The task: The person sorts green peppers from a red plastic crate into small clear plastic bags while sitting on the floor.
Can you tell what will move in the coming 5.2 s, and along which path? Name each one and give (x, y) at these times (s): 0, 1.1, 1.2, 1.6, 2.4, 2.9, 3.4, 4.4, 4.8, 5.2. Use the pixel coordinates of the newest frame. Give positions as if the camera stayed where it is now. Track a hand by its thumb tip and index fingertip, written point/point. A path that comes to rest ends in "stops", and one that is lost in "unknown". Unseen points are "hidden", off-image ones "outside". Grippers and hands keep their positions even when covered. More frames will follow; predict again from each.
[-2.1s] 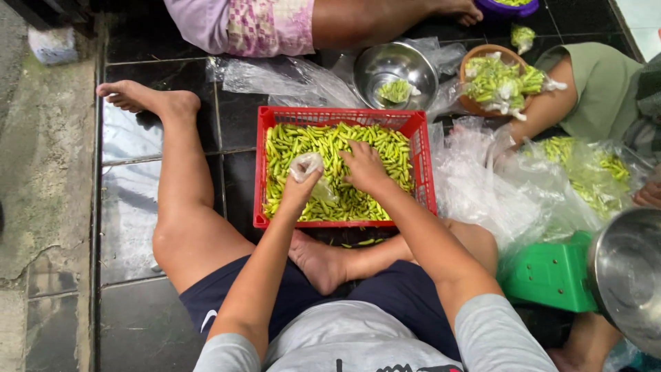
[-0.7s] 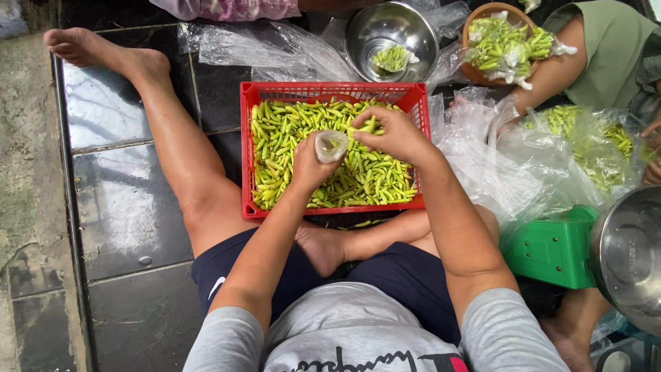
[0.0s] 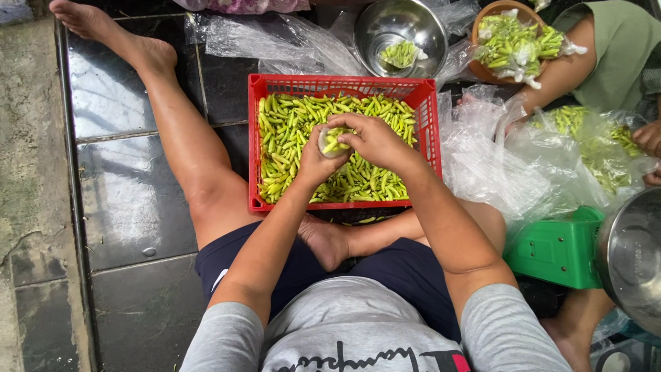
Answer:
handful of green peppers: hidden hidden hidden hidden hidden hidden hidden hidden (359, 157) (376, 134)
left hand: (352, 154)/(334, 129) (359, 164)/(346, 141) (352, 164)/(340, 142) (349, 157)/(339, 139) (351, 150)/(337, 130) (355, 150)/(341, 128) (351, 151)/(338, 135) stops
right hand: (338, 137)/(329, 127) (335, 135)/(341, 125) (340, 135)/(344, 123) (366, 122)/(370, 114) (368, 90)/(371, 78) (405, 122)/(406, 111) (383, 123)/(383, 119) (366, 149)/(372, 142) (352, 167)/(354, 151) (373, 141)/(366, 125)

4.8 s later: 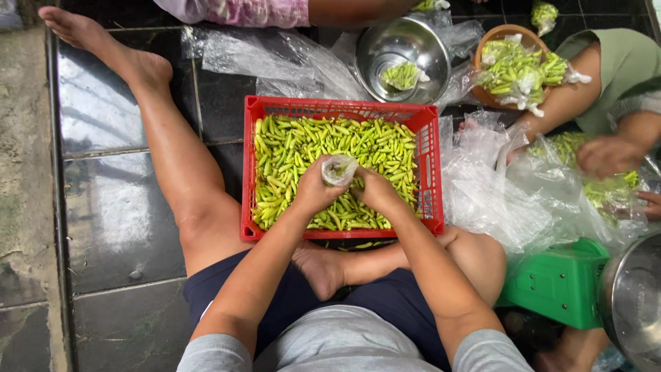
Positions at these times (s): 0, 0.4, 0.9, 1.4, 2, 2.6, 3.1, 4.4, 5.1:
small clear plastic bag of peppers: (339, 170) (341, 172) (340, 175) (336, 176) (344, 176) (342, 172) (342, 172) (335, 174) (355, 154)
handful of green peppers: (357, 183) (376, 167) (342, 171) hidden hidden hidden hidden hidden hidden
handful of green peppers: hidden hidden hidden hidden hidden hidden (379, 167) (333, 175) hidden
right hand: (350, 192)/(352, 175) (373, 174)/(367, 158) (354, 177)/(343, 171) (339, 175)/(333, 179) (356, 159)/(358, 145) (362, 177)/(365, 154) (378, 175)/(370, 162) (337, 173)/(325, 154) (378, 136)/(377, 120)

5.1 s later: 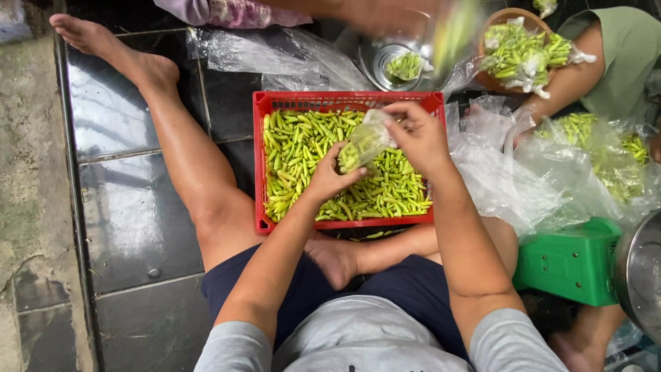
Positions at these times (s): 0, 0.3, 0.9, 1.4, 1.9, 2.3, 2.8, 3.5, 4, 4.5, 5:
small clear plastic bag of peppers: (364, 144) (359, 157) (352, 133) (351, 132) (391, 170) (385, 175) (393, 173) (398, 188) (359, 187) (373, 256) (359, 240)
knotted bag of green peppers: (452, 36) (452, 36) (409, 156) (397, 38) (405, 65) stops
left hand: (363, 176)/(351, 146) (365, 184)/(351, 154) (354, 161)/(332, 143) (352, 158)/(330, 143) (370, 200)/(368, 169) (363, 192)/(362, 164) (365, 195)/(362, 170) (405, 232)/(406, 232) (327, 169)/(361, 173) (370, 290)/(385, 251) (352, 240)/(333, 209)
right hand: (386, 123)/(384, 108) (368, 161)/(366, 142) (417, 156)/(419, 150) (422, 126)/(465, 92) (453, 152)/(463, 148) (418, 178)/(430, 147) (513, 156)/(537, 148) (434, 162)/(413, 172) (392, 225)/(388, 180) (361, 233)/(351, 232) (347, 222)/(344, 218)

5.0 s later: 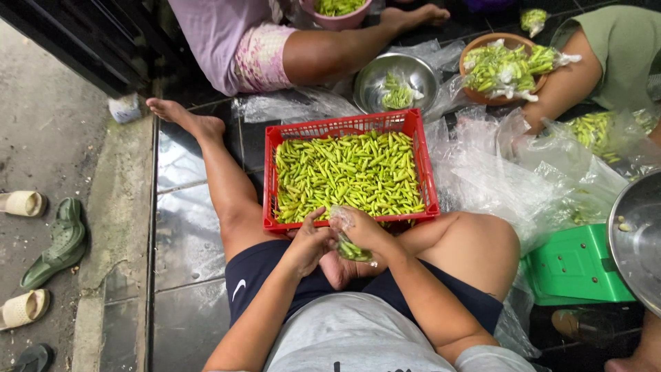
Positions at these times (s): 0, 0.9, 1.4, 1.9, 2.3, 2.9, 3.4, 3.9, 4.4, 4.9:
small clear plastic bag of peppers: (350, 241) (332, 229) (341, 229) (350, 232) (357, 235) (384, 72) (378, 85) stops
small clear plastic bag: hidden hidden hidden hidden hidden (480, 158) (435, 143) (389, 158) (354, 179) (363, 184)
left hand: (336, 234)/(324, 212) (340, 229)/(340, 205) (340, 222)/(339, 211) (349, 225)/(344, 213) (363, 215)/(359, 200) (371, 52)/(348, 31) (374, 162)/(371, 146) (382, 202)/(385, 200) (368, 190)/(363, 180) (357, 187)/(351, 187)
right hand: (333, 221)/(334, 220) (332, 229)/(333, 208) (339, 220)/(344, 216) (357, 232)/(348, 217) (363, 221)/(356, 212) (461, 177)/(480, 164) (441, 145)/(446, 142) (400, 145)/(409, 141) (363, 178)/(363, 180) (376, 166)/(371, 176)

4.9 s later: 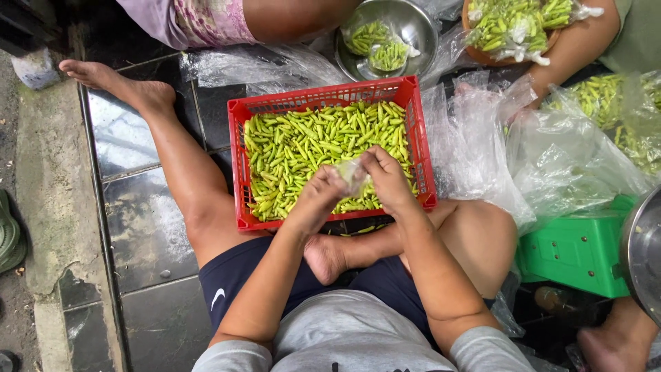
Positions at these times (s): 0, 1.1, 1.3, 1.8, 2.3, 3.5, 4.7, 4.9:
small clear plastic bag: (352, 175) (342, 174) (344, 169) (342, 175) (332, 188) (322, 170) stops
handful of green peppers: hidden hidden hidden hidden hidden hidden (350, 156) (329, 167)
left hand: (346, 180)/(338, 179) (331, 182)/(324, 173) (339, 184)/(332, 176) (338, 175)/(333, 177) (334, 207)/(336, 156) (337, 186)/(320, 148) stops
right hand: (367, 152)/(361, 164) (336, 189)/(342, 176) (349, 177)/(354, 165) (348, 172)/(351, 153) (337, 196)/(328, 180) (323, 166)/(318, 149) (348, 164)/(342, 150) (333, 173)/(322, 164)

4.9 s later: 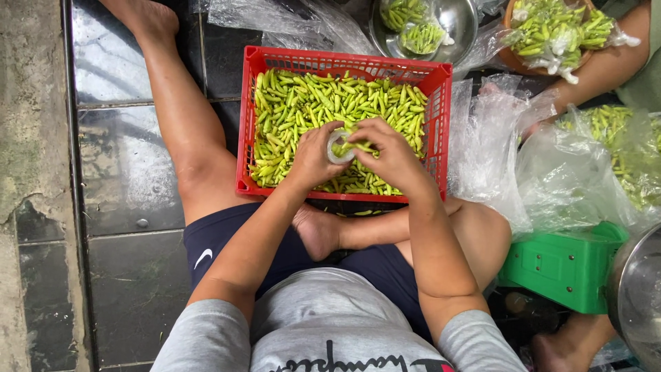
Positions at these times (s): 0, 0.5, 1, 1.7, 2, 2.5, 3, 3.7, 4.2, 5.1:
small clear plastic bag: (342, 147) (331, 140) (319, 128) (330, 133) (332, 139) (333, 138) (309, 121) (331, 135) (318, 129) (327, 129)
handful of green peppers: (353, 143) (329, 143) (317, 132) (328, 135) hidden hidden hidden hidden hidden hidden
handful of green peppers: hidden hidden hidden (366, 112) (339, 137) (337, 140) hidden hidden hidden hidden
left hand: (351, 167)/(342, 124) (346, 152)/(321, 110) (338, 134)/(306, 101) (344, 145)/(321, 108) (345, 153)/(327, 111) (347, 150)/(327, 109) (327, 126)/(292, 98) (345, 146)/(324, 108) (334, 137)/(305, 102) (337, 146)/(318, 112)
right hand: (356, 150)/(347, 139) (377, 117)/(381, 85) (344, 134)/(349, 106) (377, 115)/(373, 104) (341, 143)/(341, 128) (345, 143)/(346, 137) (336, 167)/(340, 146) (370, 127)/(367, 115) (356, 142)/(354, 117) (348, 172)/(346, 156)

